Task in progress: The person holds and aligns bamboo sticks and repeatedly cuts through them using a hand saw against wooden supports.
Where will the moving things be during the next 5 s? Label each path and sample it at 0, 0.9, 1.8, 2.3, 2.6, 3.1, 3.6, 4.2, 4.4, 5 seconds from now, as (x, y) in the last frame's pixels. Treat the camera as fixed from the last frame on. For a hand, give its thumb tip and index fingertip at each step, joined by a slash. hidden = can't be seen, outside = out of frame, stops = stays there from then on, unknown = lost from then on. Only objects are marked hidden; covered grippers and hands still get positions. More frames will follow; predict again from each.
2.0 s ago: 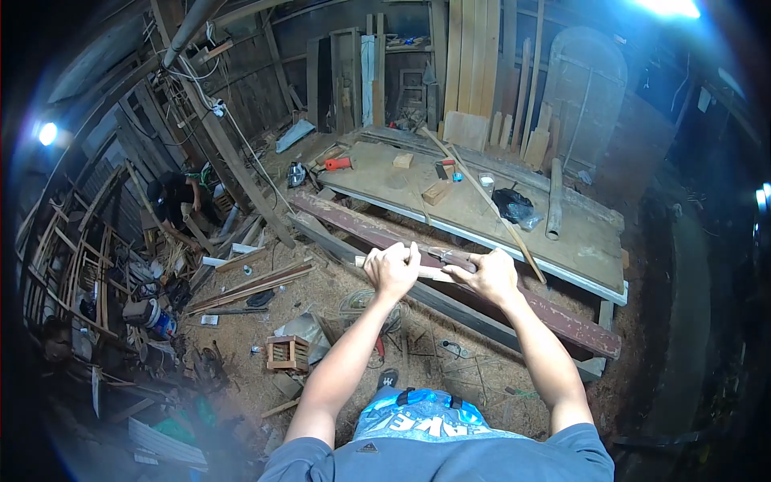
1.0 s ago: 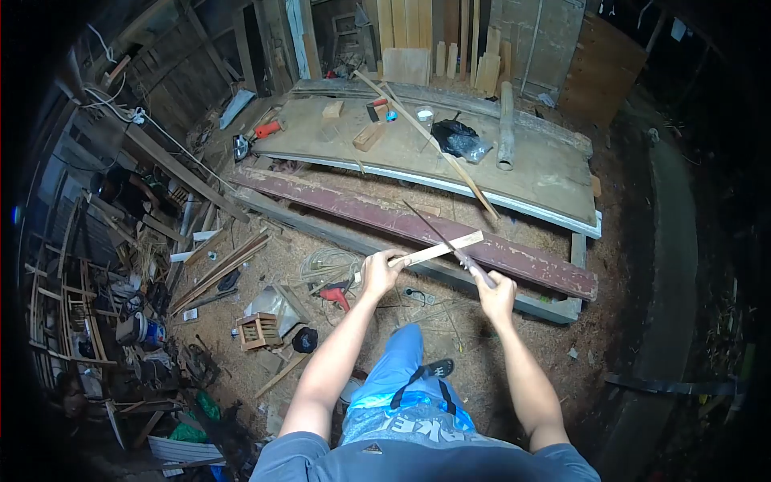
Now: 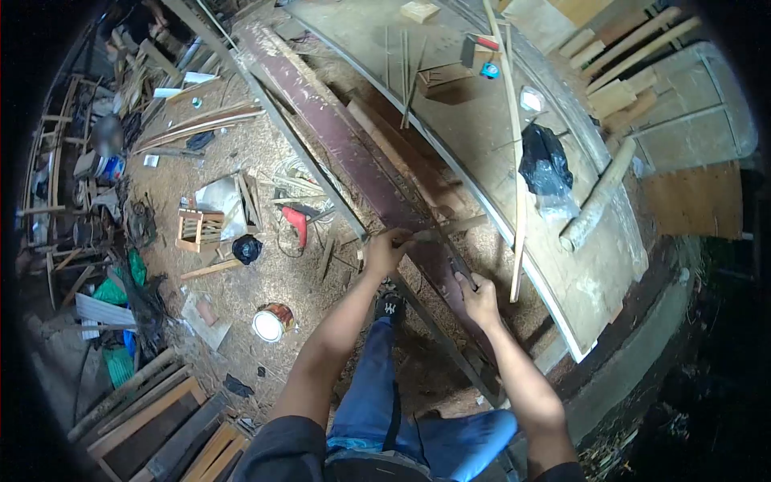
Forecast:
left hand: (413, 241)/(407, 230) (432, 236)/(426, 228) (433, 233)/(428, 226) (432, 232)/(426, 227) (433, 232)/(426, 227) (430, 233)/(424, 225) stops
right hand: (459, 273)/(461, 282) (470, 259)/(472, 268) (480, 266)/(480, 276) (480, 264)/(485, 277) (479, 267)/(480, 278) (474, 262)/(477, 274) (473, 266)/(476, 276) (475, 264)/(476, 273) (475, 264)/(477, 272) (477, 267)/(481, 278)

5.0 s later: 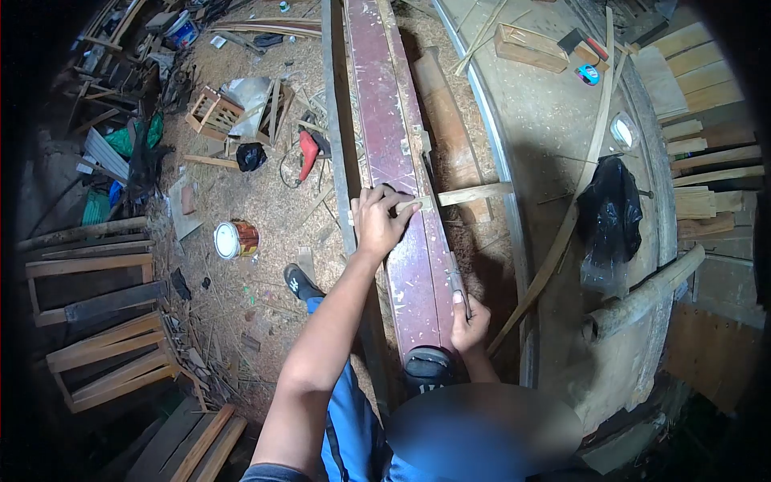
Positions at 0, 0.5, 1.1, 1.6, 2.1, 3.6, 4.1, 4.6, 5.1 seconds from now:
short flat bamboo stick: (430, 201) (429, 204) (427, 207) (403, 205) (384, 198) (479, 208) (443, 210) (415, 214) (434, 205)
hand saw with wooden handle: (447, 241) (444, 239) (442, 242) (421, 238) (401, 233) (493, 255) (456, 259) (434, 249) (483, 250)
left hand: (416, 206)/(408, 196) (417, 206)/(412, 199) (411, 208)/(376, 188) (387, 207)/(361, 213) (362, 203)/(349, 216) (458, 205)/(427, 208) (415, 213)/(393, 217) (392, 218)/(368, 226) (404, 209)/(378, 214)
right hand: (457, 292)/(455, 310) (450, 289)/(446, 311) (448, 289)/(444, 309) (431, 295)/(434, 312) (416, 276)/(423, 293) (493, 312)/(490, 327) (465, 308)/(466, 326) (447, 297)/(449, 315) (479, 305)/(481, 320)

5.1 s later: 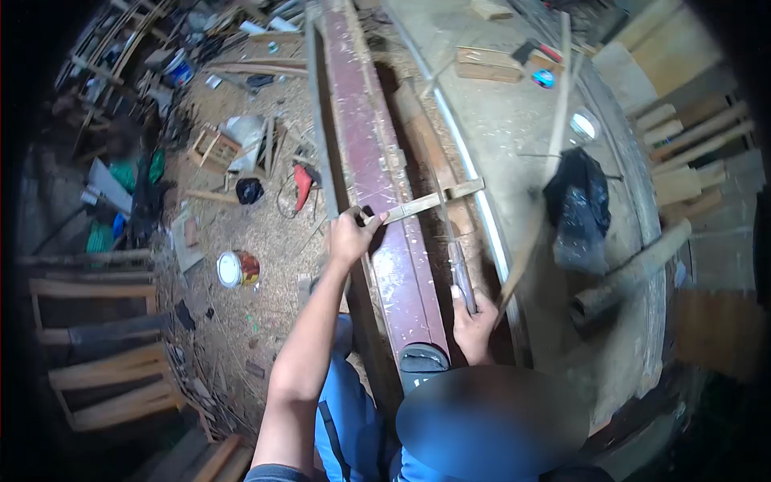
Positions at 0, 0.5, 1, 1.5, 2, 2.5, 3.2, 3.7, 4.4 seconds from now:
short flat bamboo stick: (410, 208) (567, 255) (615, 306) (617, 299) (614, 302) (613, 301) (613, 300) (614, 296) (611, 286)
hand saw with wooden handle: (452, 237) (587, 302) (607, 337) (617, 332) (611, 326) (613, 321) (611, 325) (607, 320) (630, 319)
left hand: (383, 214)/(362, 221) (551, 243)/(524, 225) (613, 293)/(594, 272) (619, 292)/(598, 266) (617, 298)/(598, 262) (612, 289)/(600, 273) (612, 288)/(595, 268) (611, 290)/(593, 274) (608, 276)/(597, 261)
right hand: (455, 287)/(459, 302) (555, 352)/(549, 360) (581, 383)/(568, 389) (595, 375)/(576, 383) (591, 366)/(570, 373) (594, 362)/(573, 368) (590, 361)/(573, 370) (589, 358)/(571, 371) (618, 349)/(621, 344)

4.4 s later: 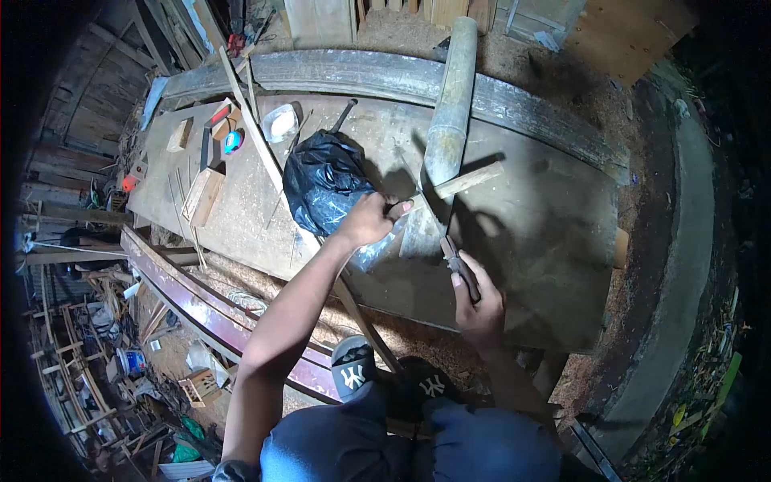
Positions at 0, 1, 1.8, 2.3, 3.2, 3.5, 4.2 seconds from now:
short flat bamboo stick: (426, 198) (434, 194) (432, 200) (429, 206) (429, 101) (430, 133) (437, 126)
hand saw with wooden handle: (440, 230) (440, 221) (438, 220) (437, 230) outside (537, 45) outside
left hand: (405, 205)/(391, 202) (412, 199)/(398, 200) (416, 204)/(406, 204) (409, 212)/(396, 212) (397, 101)/(371, 90) (408, 131)/(371, 113) (423, 118)/(374, 115)
right hand: (458, 273)/(465, 255) (462, 271)/(462, 249) (459, 268)/(461, 244) (455, 272)/(458, 248) (533, 100)/(544, 94) (513, 128)/(531, 130) (537, 95)/(570, 128)

